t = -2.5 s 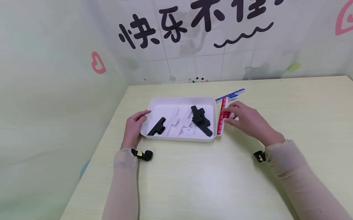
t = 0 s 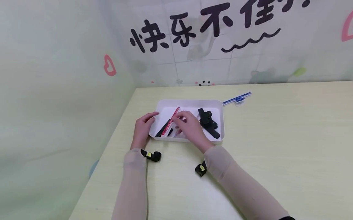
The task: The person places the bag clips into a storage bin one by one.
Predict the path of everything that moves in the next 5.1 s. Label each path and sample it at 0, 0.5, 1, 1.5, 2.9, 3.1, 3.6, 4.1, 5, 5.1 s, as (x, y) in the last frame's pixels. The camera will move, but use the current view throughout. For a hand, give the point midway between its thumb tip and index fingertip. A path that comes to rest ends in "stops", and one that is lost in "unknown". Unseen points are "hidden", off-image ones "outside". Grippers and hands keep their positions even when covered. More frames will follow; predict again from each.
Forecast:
right hand: (169, 118) (171, 112) (168, 116) (167, 116) (166, 118) (166, 118) (167, 117) (178, 103) (227, 87) (231, 90)

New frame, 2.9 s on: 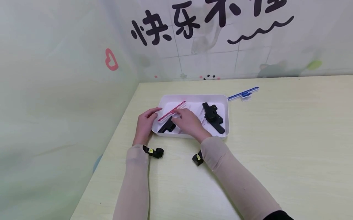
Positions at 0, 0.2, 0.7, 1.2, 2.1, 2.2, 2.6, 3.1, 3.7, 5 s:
right hand: (168, 114) (168, 114) (170, 113) (180, 99) (233, 82) (237, 85) (241, 94) (241, 97) (239, 96) (246, 89)

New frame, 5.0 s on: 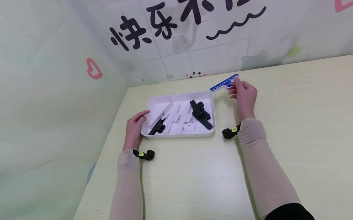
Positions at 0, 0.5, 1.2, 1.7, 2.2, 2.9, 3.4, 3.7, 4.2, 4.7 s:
blue and white bag clip: (225, 82) (213, 77) (189, 90) (183, 103) (184, 108) (185, 110) (184, 111) (182, 111) (180, 113) (178, 113)
right hand: (228, 81) (218, 73) (191, 84) (184, 96) (184, 101) (182, 106) (181, 107) (179, 108) (178, 110) (177, 111)

